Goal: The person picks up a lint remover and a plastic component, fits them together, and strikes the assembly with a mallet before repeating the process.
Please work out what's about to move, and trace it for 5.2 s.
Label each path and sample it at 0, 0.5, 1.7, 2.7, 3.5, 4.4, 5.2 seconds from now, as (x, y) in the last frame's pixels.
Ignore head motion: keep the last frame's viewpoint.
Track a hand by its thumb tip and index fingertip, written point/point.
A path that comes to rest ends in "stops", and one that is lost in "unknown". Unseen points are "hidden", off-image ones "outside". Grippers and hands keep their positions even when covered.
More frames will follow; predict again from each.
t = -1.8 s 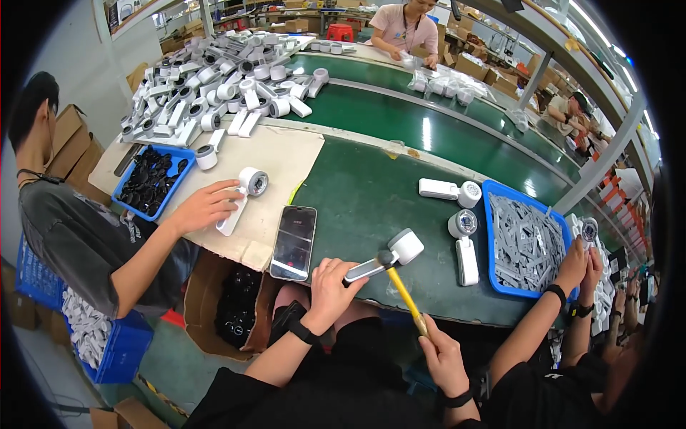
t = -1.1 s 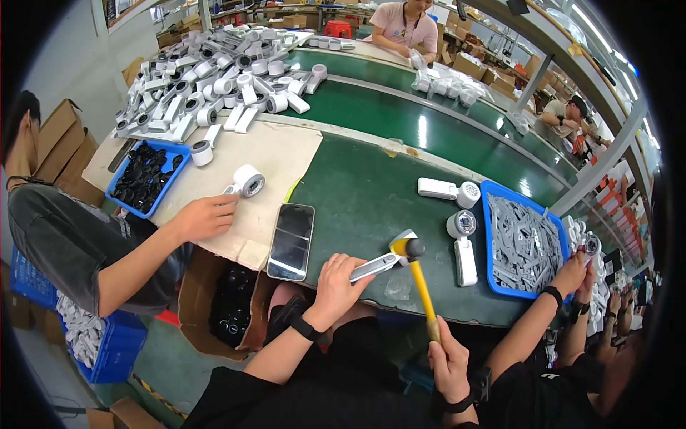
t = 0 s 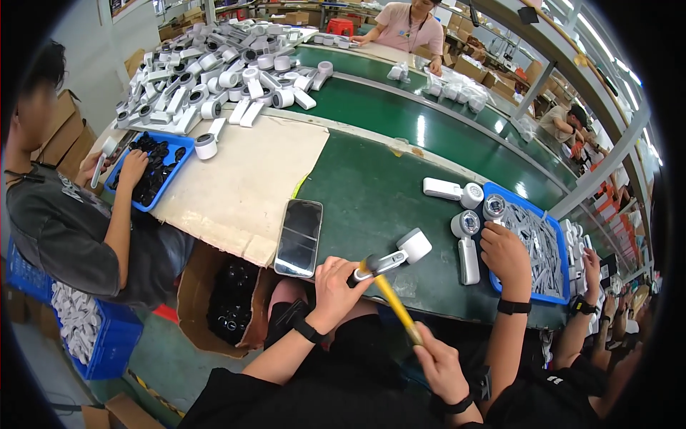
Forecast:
yellow-handled mallet: (394, 302) (414, 297) (398, 292) (447, 282) (466, 278) (408, 284) (419, 281)
white lint remover: (393, 257) (392, 259) (391, 257) (384, 243) (220, 196) stops
white lint remover: (467, 246) (467, 246) (467, 246) (467, 246) (467, 246) (398, 251) (397, 251)
left hand: (370, 281)/(361, 269) (370, 280)/(363, 269) (366, 280)/(359, 270) (363, 256)/(367, 236) (433, 290)/(439, 263) (369, 268)/(364, 254) (372, 268)/(367, 257)
right hand: (415, 351)/(418, 324) (421, 349)/(425, 326) (417, 343)/(421, 317) (442, 333)/(446, 312) (457, 326)/(463, 306) (424, 332)/(429, 306) (430, 334)/(436, 308)

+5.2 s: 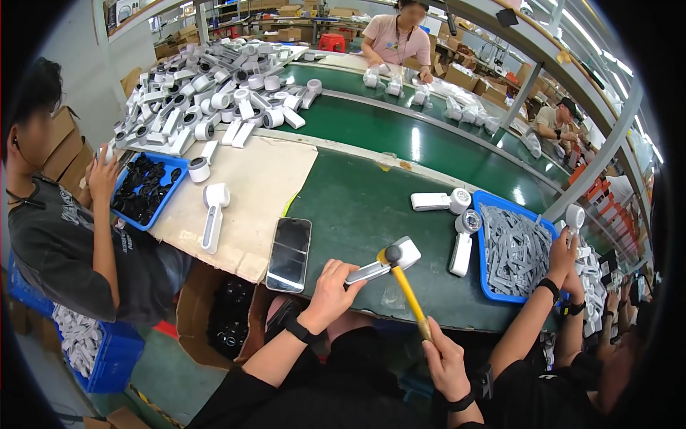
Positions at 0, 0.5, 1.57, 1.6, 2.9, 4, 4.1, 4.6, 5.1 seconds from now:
yellow-handled mallet: (408, 293) (395, 300) (390, 302) (390, 303) (411, 300) (394, 296) (401, 293) (385, 298) (398, 293)
white lint remover: (385, 265) (381, 268) (382, 266) (383, 266) (371, 258) stops
right hand: (421, 345)/(427, 319) (418, 347)/(420, 321) (412, 348)/(415, 322) (414, 349)/(417, 323) (420, 350)/(423, 326) (415, 341)/(418, 315) (415, 342)/(419, 316) (406, 349)/(408, 323) (414, 343)/(416, 318)

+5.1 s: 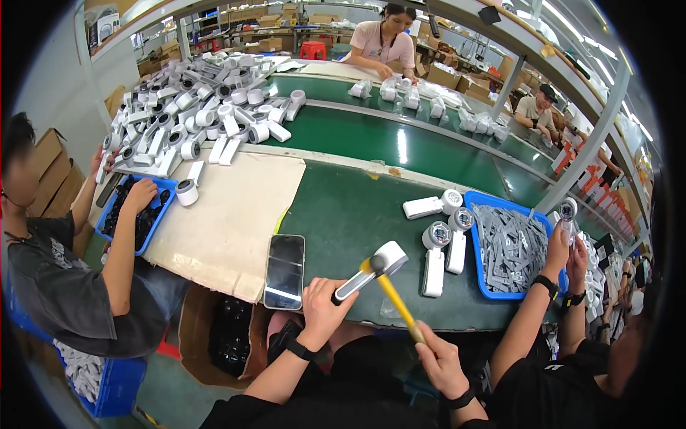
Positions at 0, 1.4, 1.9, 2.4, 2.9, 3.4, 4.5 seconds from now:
yellow-handled mallet: (397, 301) (461, 297) (444, 307) (419, 298) (405, 306) (400, 307) (429, 298)
white lint remover: (371, 271) (213, 229) stops
white lint remover: (435, 256) (435, 256) (408, 264) (386, 273) (390, 272) (389, 274) (394, 270)
left hand: (355, 294)/(347, 286) (418, 301)/(416, 270) (397, 295)/(394, 285) (365, 291)/(358, 281) (369, 291)/(363, 282) (369, 294)/(361, 282) (382, 278)/(376, 264)
right hand: (416, 348)/(417, 324) (454, 339)/(460, 320) (443, 354)/(447, 333) (425, 344)/(432, 319) (424, 352)/(428, 327) (422, 354)/(424, 329) (437, 348)/(439, 324)

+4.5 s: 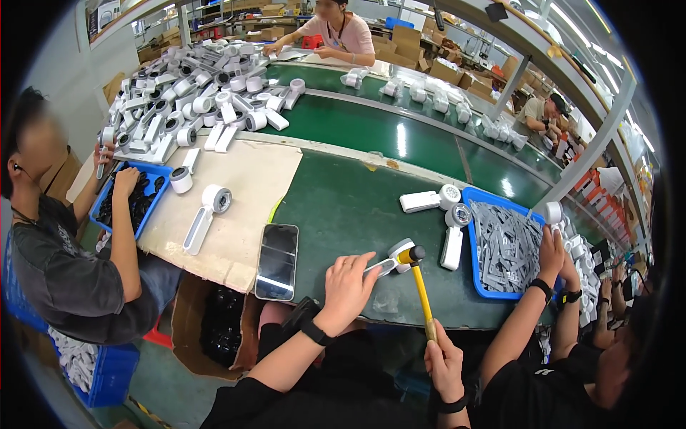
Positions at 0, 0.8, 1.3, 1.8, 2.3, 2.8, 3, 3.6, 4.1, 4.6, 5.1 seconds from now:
yellow-handled mallet: (422, 294) (410, 291) (410, 288) (417, 288) (399, 301) (400, 304) (393, 306) (401, 305) (383, 312) (434, 292) (401, 293)
white lint remover: (388, 264) (388, 264) (391, 264) (388, 267) (386, 270) (384, 270) (383, 271) (384, 271) (386, 269) (380, 270) (361, 257)
left hand: (376, 272)/(370, 257) (374, 266)/(371, 265) (373, 266)/(371, 264) (372, 275)/(365, 269) (371, 285)/(365, 275) (358, 292)/(351, 279) (356, 291)/(350, 280) (358, 292)/(352, 280) (356, 291)/(350, 280) (359, 287)/(352, 271) (347, 279)/(338, 269)
right hand: (428, 345)/(432, 321) (425, 338)/(430, 314) (427, 332)/(431, 308) (428, 339)/(435, 313) (418, 349)/(422, 325) (416, 353)/(417, 327) (410, 357)/(413, 329) (414, 356)/(414, 331) (404, 357)/(405, 332) (433, 344)/(438, 319) (416, 344)/(418, 318)

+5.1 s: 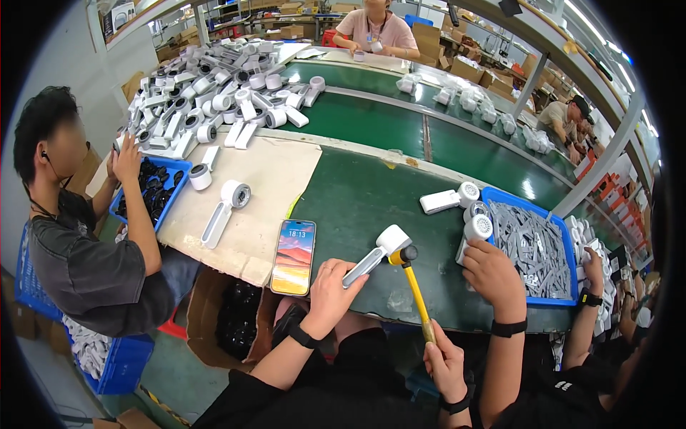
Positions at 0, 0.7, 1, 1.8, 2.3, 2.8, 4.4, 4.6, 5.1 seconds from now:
yellow-handled mallet: (416, 293) (399, 294) (388, 302) (416, 277) (395, 293) (390, 303) (425, 294) (429, 289) (409, 300)
white lint remover: (377, 255) (381, 259) (382, 259) (381, 259) (379, 262) (380, 258) (247, 201) stops
white lint remover: hidden (439, 258) (439, 258) (439, 258) (439, 258) (439, 258) (399, 268) stops
left hand: (363, 277)/(354, 267) (366, 279)/(359, 270) (364, 283)/(352, 275) (362, 283)/(356, 273) (361, 283)/(355, 273) (363, 279)/(355, 269) (375, 285)/(376, 266) (372, 285)/(370, 269) (375, 286)/(372, 270)
right hand: (429, 346)/(432, 320) (421, 343)/(423, 318) (413, 349)/(414, 324) (429, 329)/(433, 305) (416, 339)/(418, 314) (415, 348)/(417, 322) (434, 343)/(438, 319) (431, 343)/(437, 316) (428, 348)/(432, 322)

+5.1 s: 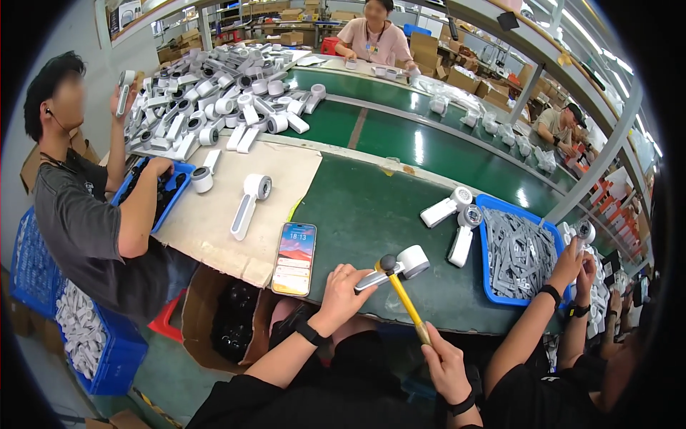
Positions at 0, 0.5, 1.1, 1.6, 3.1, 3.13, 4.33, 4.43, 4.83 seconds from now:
yellow-handled mallet: (406, 301) (395, 306) (389, 311) (415, 301) (426, 295) (409, 297) (413, 292) (411, 294) (464, 289)
white lint remover: (393, 271) (394, 271) (392, 271) hidden (379, 266) (379, 265) (379, 265) (381, 264) (316, 233)
right hand: (425, 348)/(429, 323) (421, 351)/(421, 324) (417, 354)/(415, 328) (433, 349)/(437, 325) (427, 347)/(431, 321) (425, 347)/(428, 321) (426, 339)/(430, 315) (428, 337)/(432, 312) (459, 334)/(468, 314)

